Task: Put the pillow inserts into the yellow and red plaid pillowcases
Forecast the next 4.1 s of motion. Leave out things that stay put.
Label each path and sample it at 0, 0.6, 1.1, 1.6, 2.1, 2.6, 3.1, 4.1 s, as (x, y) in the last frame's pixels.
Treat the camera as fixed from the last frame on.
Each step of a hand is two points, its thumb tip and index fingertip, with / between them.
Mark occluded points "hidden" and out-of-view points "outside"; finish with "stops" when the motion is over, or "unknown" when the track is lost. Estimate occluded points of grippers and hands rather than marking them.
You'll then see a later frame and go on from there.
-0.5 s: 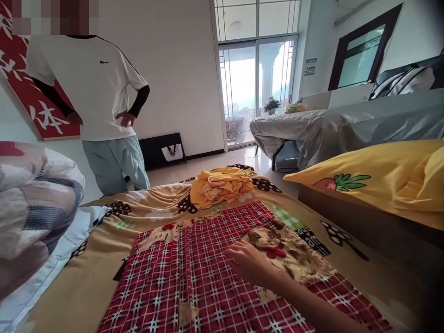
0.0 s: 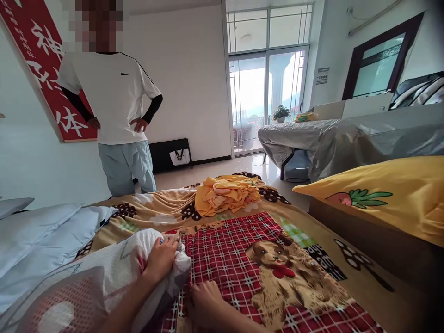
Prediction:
white patterned pillow insert: (90, 287) (87, 297) (84, 294) (93, 286) (103, 284) (114, 283) (122, 281) (108, 301)
red plaid pillowcase with puppy print: (243, 273) (240, 273) (236, 274) (243, 271) (243, 273) (249, 270) (256, 265) (250, 285)
left hand: (173, 249)/(181, 247) (159, 266)/(172, 253) (159, 267)/(172, 252) (158, 268)/(171, 255) (155, 235)/(163, 231) (188, 246)/(190, 249) (199, 257)/(203, 243) (182, 284)/(189, 257)
right hand: (190, 305)/(194, 303) (201, 283)/(197, 277) (189, 292)/(189, 289) (198, 281)/(201, 283) (197, 267)/(202, 270) (205, 249)/(209, 255) (202, 243)/(204, 249) (189, 252)/(195, 254)

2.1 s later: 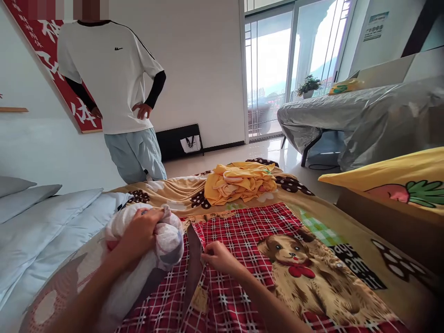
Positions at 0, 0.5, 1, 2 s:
white patterned pillow insert: (108, 273) (121, 269) (130, 267) (119, 283)
red plaid pillowcase with puppy print: (253, 268) (272, 267) (298, 244) (232, 307)
left hand: (159, 226)/(167, 222) (194, 237)/(197, 240) (206, 248)/(211, 234) (188, 273)/(196, 247)
right hand: (204, 257)/(209, 261) (212, 241)/(217, 247) (207, 238)/(210, 243) (194, 245)/(200, 247)

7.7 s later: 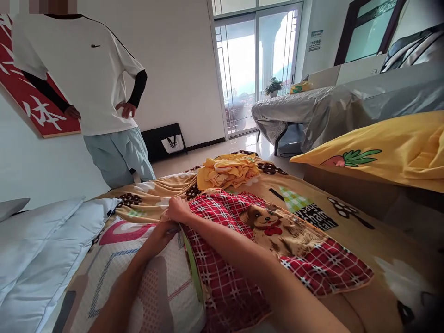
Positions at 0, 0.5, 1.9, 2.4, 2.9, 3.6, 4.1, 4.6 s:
white patterned pillow insert: (139, 277) (141, 284) (137, 284) (170, 279) (203, 273) (233, 263) (229, 256) (198, 199)
red plaid pillowcase with puppy print: (257, 240) (251, 239) (251, 252) (253, 253) (197, 156) (180, 203) (179, 202) hidden
left hand: (177, 231)/(181, 233) (165, 247)/(170, 232) (186, 302)/(196, 289) unknown
right hand: (169, 213)/(170, 208) (181, 261)/(184, 254) (174, 213)/(181, 212) (179, 204)/(183, 209) (147, 194)/(143, 198) (193, 244)/(190, 244) (256, 272)/(237, 269) (207, 184)/(194, 176)

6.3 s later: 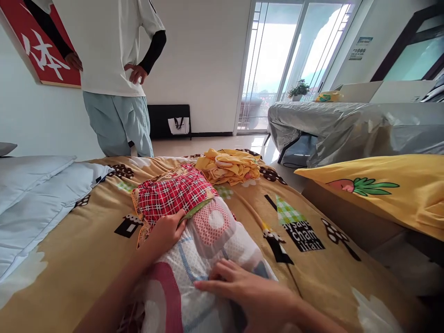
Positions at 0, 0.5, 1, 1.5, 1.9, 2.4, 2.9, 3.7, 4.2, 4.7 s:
white patterned pillow insert: (205, 259) (196, 276) (200, 277) (208, 263) (202, 253) (193, 237) (201, 237) (206, 256) (198, 261) (201, 258)
left hand: (186, 221)/(187, 223) (199, 205)/(202, 200) (218, 214)/(217, 218) (157, 228)/(157, 226) (150, 222)/(153, 222) (152, 224)/(154, 230) (154, 229)/(151, 237) (209, 200)/(209, 198) (211, 192)/(212, 190) (219, 215)/(222, 214)
right hand: (217, 317)/(198, 272) (206, 239)/(207, 211) (209, 227)/(205, 221) (200, 325)/(183, 312) (193, 275)/(180, 250) (188, 244)/(179, 229) (188, 252)/(179, 240) (219, 234)/(220, 213) (206, 241)/(201, 222) unknown

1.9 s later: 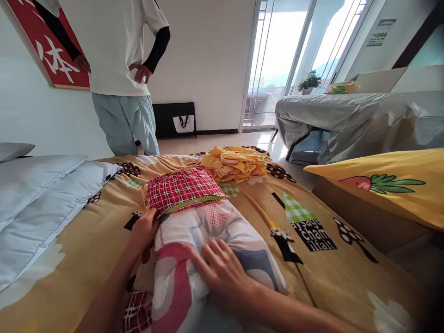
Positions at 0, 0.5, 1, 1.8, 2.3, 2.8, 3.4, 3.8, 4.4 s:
white patterned pillow insert: (208, 250) (199, 234) (207, 233) (212, 252) (204, 257) (207, 254) (211, 251) (212, 234) (216, 224)
red plaid pillowcase with puppy print: (182, 190) (180, 185) (177, 189) (176, 191) (177, 192) (184, 194) (183, 189) (181, 189) (172, 199)
left hand: (157, 219)/(160, 218) (159, 220)/(160, 226) (161, 225)/(159, 233) (215, 197)/(214, 195) (216, 190)/(217, 188) (224, 212)/(228, 211) (153, 224)/(155, 224) (161, 229)/(163, 231) (168, 245)/(165, 254)
right hand: (199, 270)/(187, 246) (194, 240)/(185, 226) (194, 248)/(185, 236) (225, 231)/(226, 210) (212, 238)/(207, 219) unknown

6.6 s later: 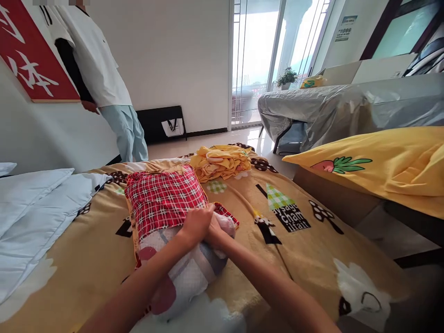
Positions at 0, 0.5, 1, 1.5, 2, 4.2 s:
white patterned pillow insert: (189, 250) (190, 238) (196, 209) (203, 207) (198, 223) (186, 241)
red plaid pillowcase with puppy print: (165, 199) (165, 193) (164, 188) (164, 193) (160, 191) (169, 193)
left hand: (206, 214)/(211, 213) (141, 226)/(144, 223) (151, 223)/(151, 224) (163, 227)/(162, 229) (161, 217)/(161, 209) (168, 216)/(172, 209)

